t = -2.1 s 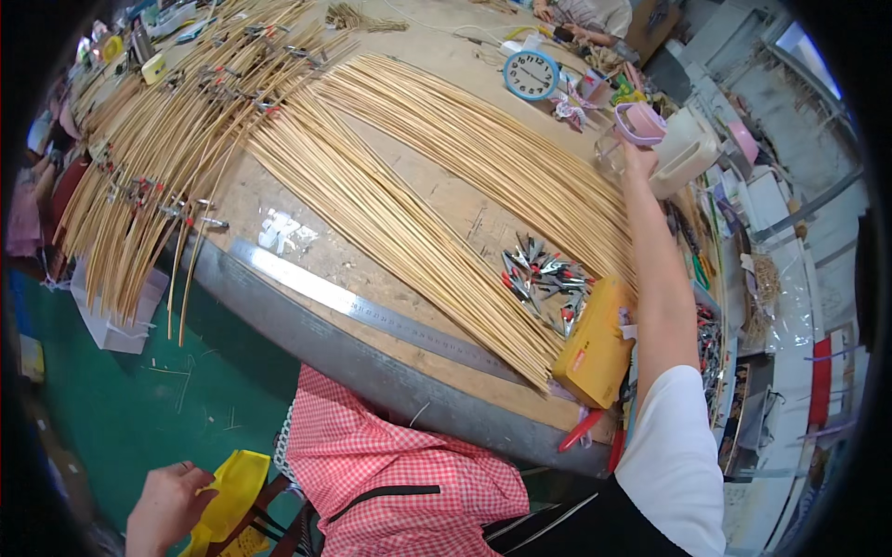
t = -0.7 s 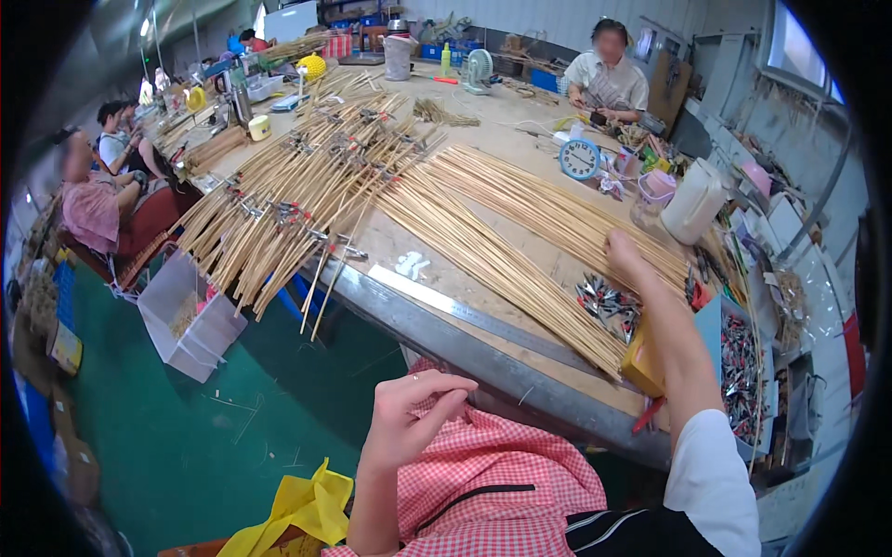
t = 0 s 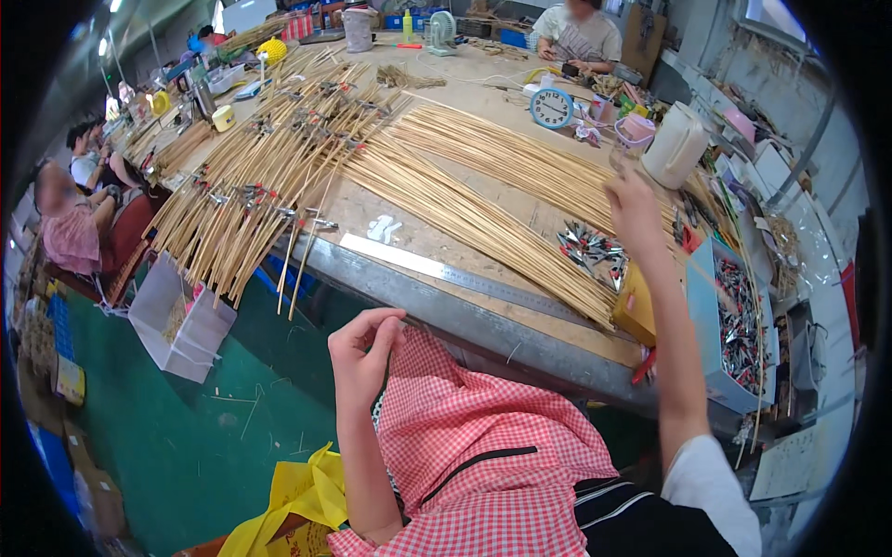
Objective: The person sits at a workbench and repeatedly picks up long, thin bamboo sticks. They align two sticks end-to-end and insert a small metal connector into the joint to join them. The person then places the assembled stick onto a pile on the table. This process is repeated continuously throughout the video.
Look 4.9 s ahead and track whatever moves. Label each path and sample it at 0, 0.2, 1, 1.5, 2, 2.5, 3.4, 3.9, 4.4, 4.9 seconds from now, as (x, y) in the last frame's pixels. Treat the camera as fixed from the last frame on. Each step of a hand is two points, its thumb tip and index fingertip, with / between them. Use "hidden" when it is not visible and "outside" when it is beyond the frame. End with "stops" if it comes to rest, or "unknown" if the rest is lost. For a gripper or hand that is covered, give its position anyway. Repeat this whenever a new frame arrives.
thin bamboo sticks: (602, 188) (439, 256) (370, 333) (371, 331) (377, 335) (390, 353) (393, 353) (390, 339) (372, 327) (391, 346)
single thin bamboo stick: hidden hidden hidden hidden hidden hidden hidden (601, 286) (383, 329) (394, 346)
left hand: (395, 322)/(402, 312) (370, 303)/(372, 284) (334, 317)/(349, 304) (337, 314)/(350, 299) (335, 318)/(348, 299) (318, 319)/(329, 304) (326, 318)/(337, 303) (339, 315)/(351, 301) (334, 313)/(345, 295) (321, 317)/(329, 301)
right hand: (614, 192)/(609, 189) (551, 331)/(545, 321) (480, 386)/(472, 379) (511, 362)/(504, 353) (500, 386)/(485, 372) (554, 283)/(558, 280) (548, 268)/(553, 268) (687, 312)/(687, 311) (528, 381)/(528, 377) (494, 396)/(496, 385)

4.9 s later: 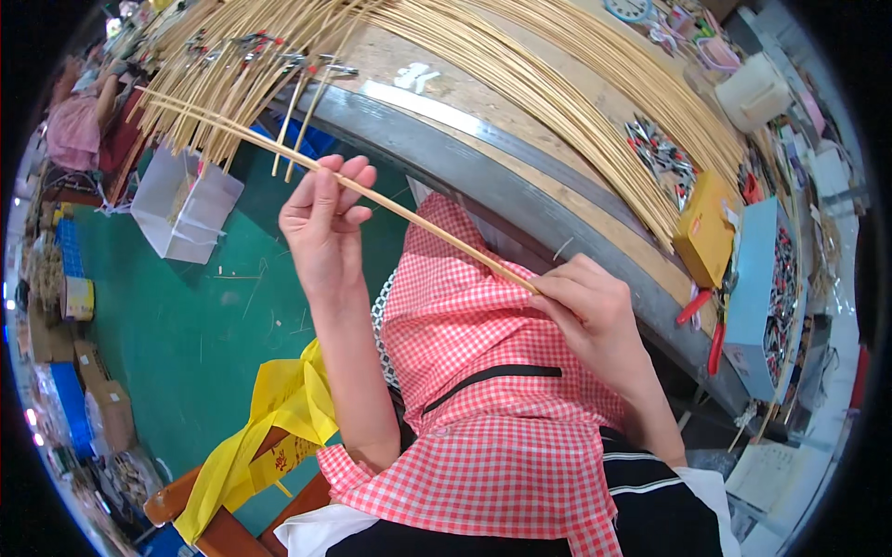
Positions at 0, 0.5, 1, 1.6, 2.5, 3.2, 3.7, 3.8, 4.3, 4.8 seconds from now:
thin bamboo sticks: (411, 217) (445, 203) (689, 80) (653, 126) (500, 59) (525, 59) (550, 70) (551, 77) (601, 96) (601, 98)
single thin bamboo stick: (415, 219) (445, 203) (689, 80) (657, 127) (500, 59) (525, 59) (550, 70) (551, 77) (601, 96) (601, 98)
metal clip with red tip: hidden hidden hidden hidden hidden (669, 154) (664, 150) (634, 152) (574, 158) (568, 164)
left hand: (319, 177)/(333, 156) (312, 170)/(323, 135) (606, 154)/(615, 138) (559, 190)/(570, 177) (439, 171)/(449, 176) (464, 176)/(480, 188) (474, 186)/(483, 191) (478, 186)/(484, 191) (504, 195)/(509, 201) (507, 196)/(514, 203)
right hand: (537, 302)/(541, 288) (531, 290)/(535, 276) (675, 96)/(667, 70) (603, 162)/(602, 155) (675, 159)/(673, 151) (673, 163)/(677, 159) (666, 158)/(661, 150) (638, 166)/(633, 153) (597, 163)/(569, 149) (598, 164)/(563, 152)

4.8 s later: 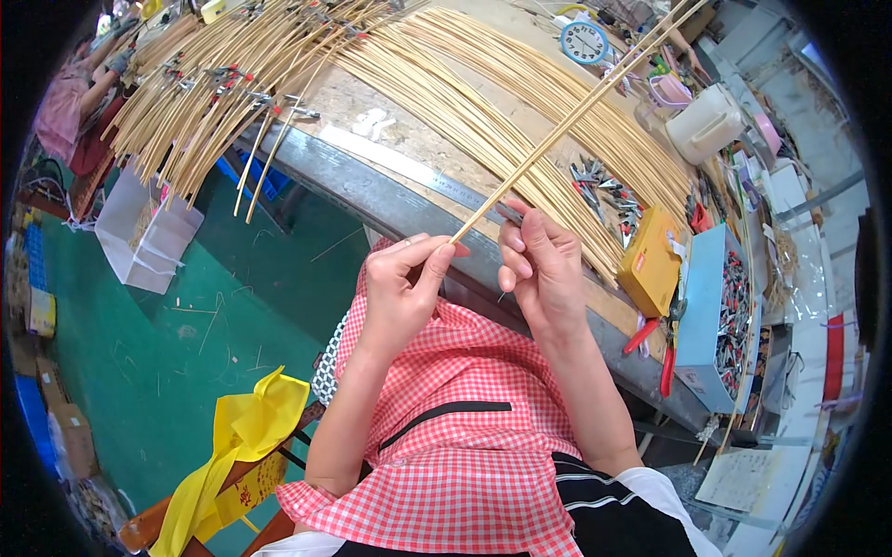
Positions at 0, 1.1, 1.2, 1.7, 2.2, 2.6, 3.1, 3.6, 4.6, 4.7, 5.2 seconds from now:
thin bamboo sticks: (544, 148) (563, 162) (567, 168) (575, 190) (582, 220) (579, 227) (580, 212) (605, 198) (533, 248) (539, 256) (552, 243)
single thin bamboo stick: (544, 148) (563, 162) (567, 168) (575, 190) (582, 220) (579, 227) (580, 212) (605, 198) hidden hidden hidden
metal clip with red tip: (509, 213) (503, 230) (489, 246) (484, 256) (484, 279) (481, 284) (483, 282) (482, 290) (320, 321) (330, 314) (343, 336)
left hand: (451, 245)/(458, 250) (456, 249)/(462, 247) (459, 249)/(469, 245) (460, 257)/(467, 247) (469, 269)/(478, 271) (470, 287)/(482, 293) (472, 286)/(484, 294) (458, 273)/(466, 276) (445, 280)/(451, 262) (447, 282)/(454, 266) (462, 279)/(466, 282)
right hand: (537, 212)/(505, 202) (508, 242)/(497, 222) (494, 256)/(484, 235) (489, 266)/(484, 242) (495, 274)/(484, 250) (500, 283)/(485, 263) (504, 281)/(487, 262) (591, 212)/(576, 193) (547, 249)/(541, 233) (553, 251)/(550, 240) (519, 262)/(511, 252)

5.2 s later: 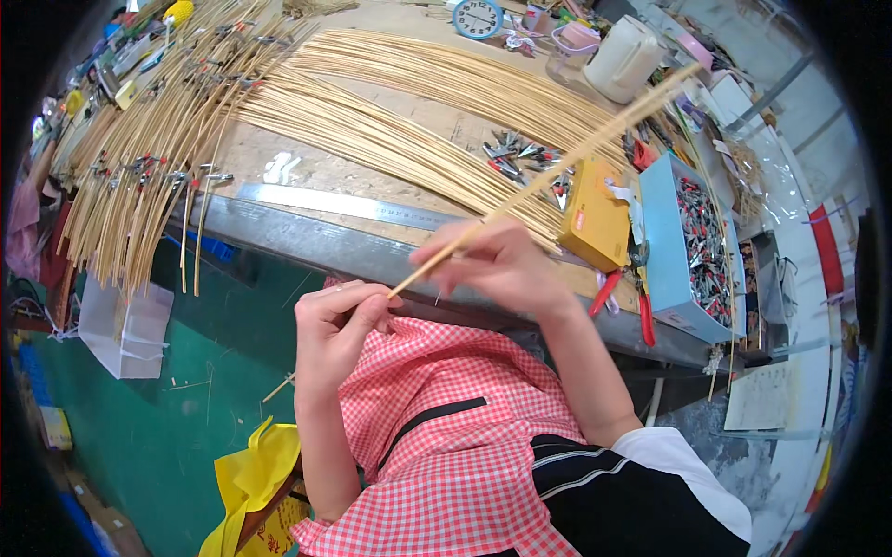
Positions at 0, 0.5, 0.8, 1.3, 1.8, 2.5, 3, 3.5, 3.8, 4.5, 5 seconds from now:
thin bamboo sticks: (467, 234) (436, 207) (430, 207) (423, 220) (419, 224) (426, 222) (425, 231) (428, 241) (435, 236) (414, 266) (423, 260)
metal clip with red tip: hidden hidden hidden hidden (518, 164) (561, 186) (415, 270) (408, 273) (416, 264) (421, 273) (423, 272)
left hand: (385, 296)/(392, 297) (360, 283)/(367, 280) (358, 280)/(365, 277) (364, 279)/(369, 277) (367, 277)/(372, 278) (368, 276)/(373, 275) (376, 277)/(378, 270) (384, 280)/(386, 272) (356, 271)/(369, 259) (403, 287)/(402, 278) (403, 285)/(407, 275)
right hand: (436, 264)/(425, 256) (531, 169)/(529, 164) (505, 159)/(504, 160) (508, 157)/(513, 156) (520, 168)/(522, 161) (570, 189)/(564, 175) (425, 282)/(410, 267) (416, 284)/(403, 269) (422, 278)/(410, 262) (427, 283)/(420, 270) (429, 281)/(422, 268)

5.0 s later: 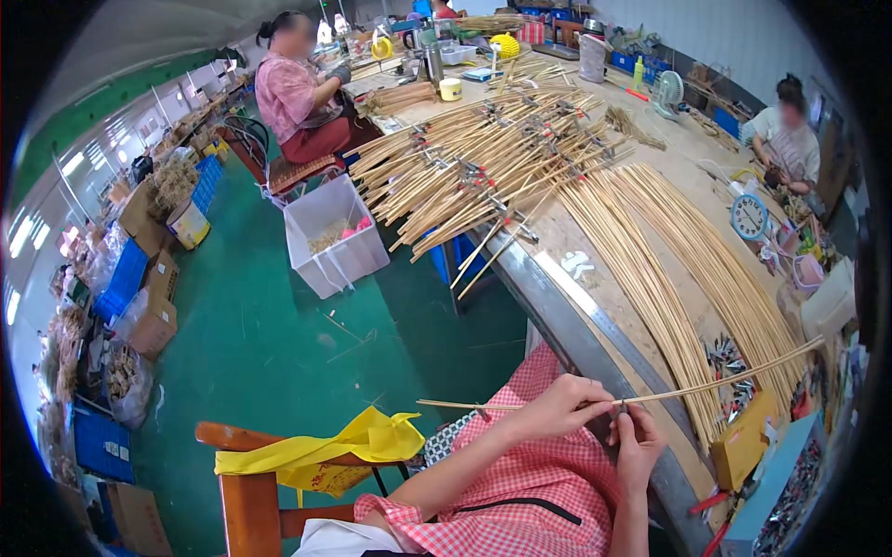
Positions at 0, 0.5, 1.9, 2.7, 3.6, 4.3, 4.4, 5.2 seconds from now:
thin bamboo sticks: (630, 400) (630, 403) (631, 399) (635, 396) (658, 408) (616, 415) (616, 416) (628, 428)
metal clip with red tip: (484, 414) (485, 413) (497, 419) hidden hidden (459, 390) (455, 396) (500, 406)
left hand: (609, 408)/(614, 403) (610, 409)/(613, 406) (593, 415)/(601, 403) (601, 411)/(606, 402) (601, 415)/(616, 400) (602, 421)/(606, 411) stops
right hand: (621, 417)/(623, 405) (622, 417)/(622, 407) (612, 422)/(615, 410) (632, 417)/(632, 400) (584, 416)/(587, 406) (664, 418)/(668, 411) (666, 419)/(668, 414) (642, 432)/(644, 425)

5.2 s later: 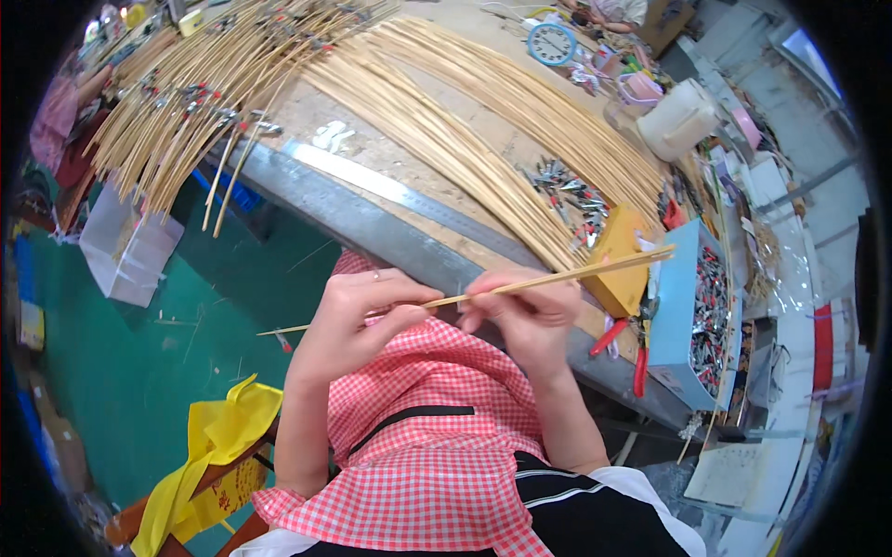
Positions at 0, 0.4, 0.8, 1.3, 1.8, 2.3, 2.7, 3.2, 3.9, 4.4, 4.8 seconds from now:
thin bamboo sticks: (453, 299) (429, 288) (418, 272) (407, 266) (415, 274) (424, 281) (423, 286) (461, 307) (516, 267) (231, 134) (157, 57)
metal clip with red tip: (283, 341) (274, 350) (261, 356) (262, 362) (249, 360) (252, 357) (248, 354) (295, 365) (361, 274) (251, 154) hidden
metal clip: hidden hidden hidden (524, 234) (485, 287) (452, 288) (454, 286) (484, 318) (727, 316) hidden hidden
left hand: (426, 307)/(432, 296) (413, 295)/(416, 297) (403, 278)/(407, 281) (398, 271)/(403, 274) (413, 275)/(414, 277) (422, 281)/(424, 280) (425, 286)/(428, 283) (435, 296)/(446, 291) (278, 248)/(278, 232) (188, 218)/(188, 215) (103, 118)/(94, 107)
right hand: (474, 298)/(472, 289) (509, 257)/(498, 243) (558, 190)/(562, 189) (528, 216)/(526, 214) (501, 291)/(496, 276) (456, 308)/(450, 290) (458, 305)/(452, 287) (517, 282)/(509, 278) (742, 304)/(733, 300) (709, 279)/(700, 262) (684, 252)/(676, 239)

